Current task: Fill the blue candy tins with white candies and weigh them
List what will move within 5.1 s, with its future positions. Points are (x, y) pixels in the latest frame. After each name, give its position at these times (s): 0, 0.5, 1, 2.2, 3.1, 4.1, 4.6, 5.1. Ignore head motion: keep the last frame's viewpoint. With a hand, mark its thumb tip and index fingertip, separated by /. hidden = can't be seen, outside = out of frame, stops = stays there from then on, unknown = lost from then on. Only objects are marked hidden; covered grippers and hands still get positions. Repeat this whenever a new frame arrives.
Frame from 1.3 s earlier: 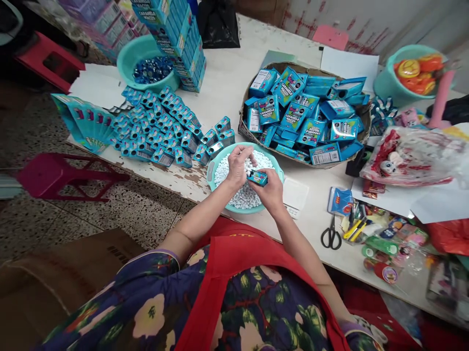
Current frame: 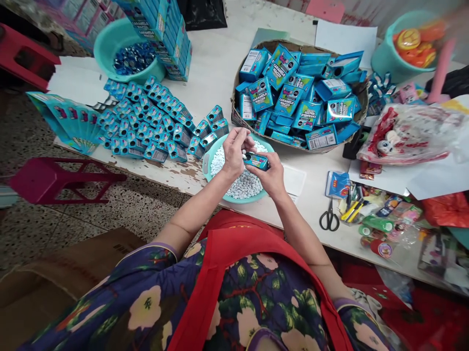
blue candy tin: (256, 162) (280, 160) (344, 170) (349, 182) (351, 177) (351, 175) (347, 175) (338, 171)
left hand: (246, 125)/(248, 135) (254, 153)/(253, 149) (255, 164)/(252, 162) (235, 144)/(238, 146) (242, 147)/(243, 151) (246, 149)/(247, 152) stops
right hand: (247, 165)/(254, 154) (300, 150)/(288, 144) (354, 146)/(332, 128) (364, 153)/(355, 154) (383, 138)/(353, 152) (381, 136)/(358, 152) (372, 135)/(352, 152) (369, 136)/(338, 149)

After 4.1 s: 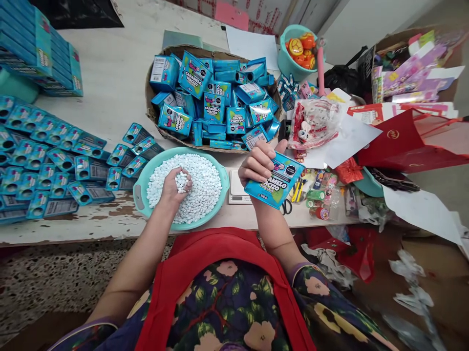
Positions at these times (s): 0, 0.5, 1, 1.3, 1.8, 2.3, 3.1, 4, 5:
blue candy tin: (274, 179) (272, 180) (265, 177) (262, 181) (252, 182) (208, 183) (208, 181) (210, 181) (208, 187)
left hand: (183, 169)/(185, 173) (185, 168)/(186, 171) (186, 168)/(188, 172) (185, 170)/(187, 173) (185, 170)/(186, 173) (177, 160)/(180, 168) (185, 150)/(188, 165) (169, 161)/(175, 169) (160, 164)/(172, 176)
right hand: (285, 140)/(273, 158) (280, 140)/(269, 159) (278, 142)/(259, 156) (278, 152)/(257, 161) (270, 158)/(248, 163) (193, 191)/(211, 177) (193, 184)/(211, 175) (194, 190)/(216, 174) (196, 192)/(212, 179)

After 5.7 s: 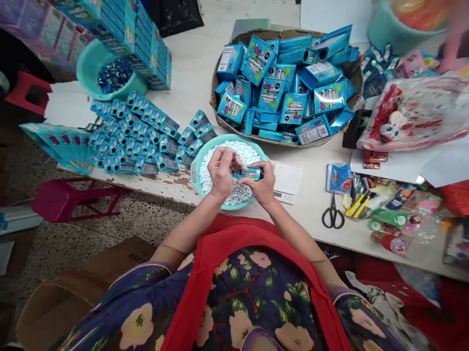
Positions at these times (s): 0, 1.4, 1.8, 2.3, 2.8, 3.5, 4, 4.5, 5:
blue candy tin: (248, 174) (292, 179) stops
left hand: (227, 146)/(231, 154) (227, 158)/(226, 156) (250, 168)/(251, 167) (284, 173)/(287, 175) (286, 170)/(293, 170) (267, 166)/(269, 166) (239, 166)/(241, 163) (273, 168)/(270, 164) (285, 174)/(290, 173)
right hand: (237, 178)/(253, 168) (322, 207)/(314, 208) (317, 206)/(310, 208) (327, 216)/(320, 219) (323, 219)/(318, 222) unknown

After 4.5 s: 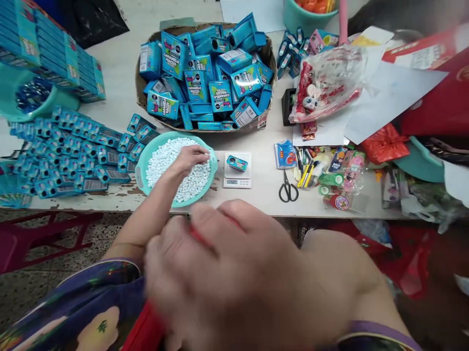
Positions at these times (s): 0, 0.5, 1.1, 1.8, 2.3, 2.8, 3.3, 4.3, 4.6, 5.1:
blue candy tin: (237, 164) (237, 164) (240, 164) (109, 192) (108, 186) stops
blue candy tin: (265, 98) (265, 98) (265, 98) (265, 98) (265, 98) (252, 82) (213, 141) (183, 168) (181, 165) (179, 161)
left hand: (210, 158)/(207, 155) (229, 162)/(236, 161) (229, 169)/(237, 155) (116, 197)/(108, 192) (121, 188)/(99, 181) (173, 164)/(162, 157) (173, 157)/(175, 159) (139, 140)/(151, 154) (129, 131)/(147, 147) (129, 131)/(144, 142)
right hand: (178, 263)/(166, 245) (268, 212)/(269, 204) (272, 199)/(276, 196) (268, 180)/(277, 176) (246, 100)/(266, 86) (242, 100)/(253, 70) (205, 143)/(215, 128) (173, 173)/(174, 163) (170, 172)/(171, 162) (167, 169)/(169, 160)

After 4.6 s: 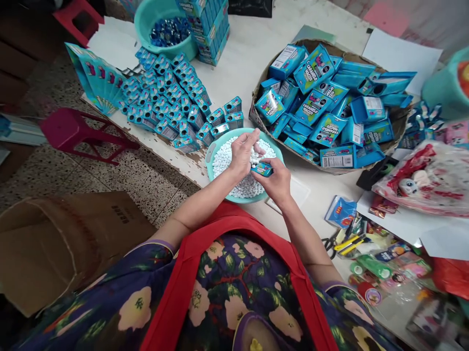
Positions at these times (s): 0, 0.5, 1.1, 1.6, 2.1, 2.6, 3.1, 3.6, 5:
blue candy tin: (262, 169) (264, 165) (266, 162) (280, 169) (278, 170) (261, 168) (261, 162) (259, 163) (261, 166)
left hand: (260, 125)/(256, 141) (258, 124)/(257, 136) (257, 128)/(260, 133) (254, 128)/(254, 135) (259, 155)/(255, 157) (252, 131)/(248, 139) (256, 123)/(252, 133) (251, 119)/(250, 129) (239, 119)/(253, 134)
right hand: (253, 171)/(258, 163) (254, 168)/(259, 160) (256, 164)/(264, 157) (271, 169)/(280, 161) (271, 173)/(279, 165) (253, 170)/(258, 162) (251, 166)/(258, 157) (250, 165)/(257, 157) (253, 169)/(261, 159)

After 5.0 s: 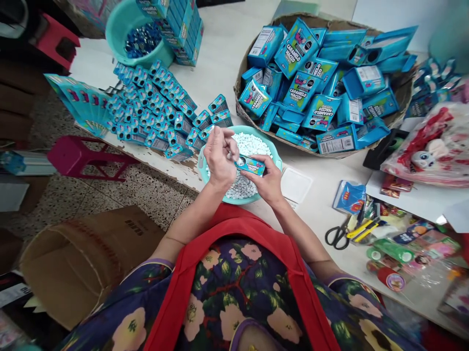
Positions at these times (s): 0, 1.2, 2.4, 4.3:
blue candy tin: (250, 166) (287, 171) (301, 181) (301, 181)
blue candy tin: (322, 113) (322, 113) (345, 107) (259, 168)
left hand: (213, 123)/(233, 135) (240, 137)/(240, 135) (240, 150)/(239, 147) (241, 137)/(241, 146)
right hand: (242, 170)/(250, 158) (281, 178)/(292, 164) (324, 99)/(328, 99) (252, 171)/(260, 159)

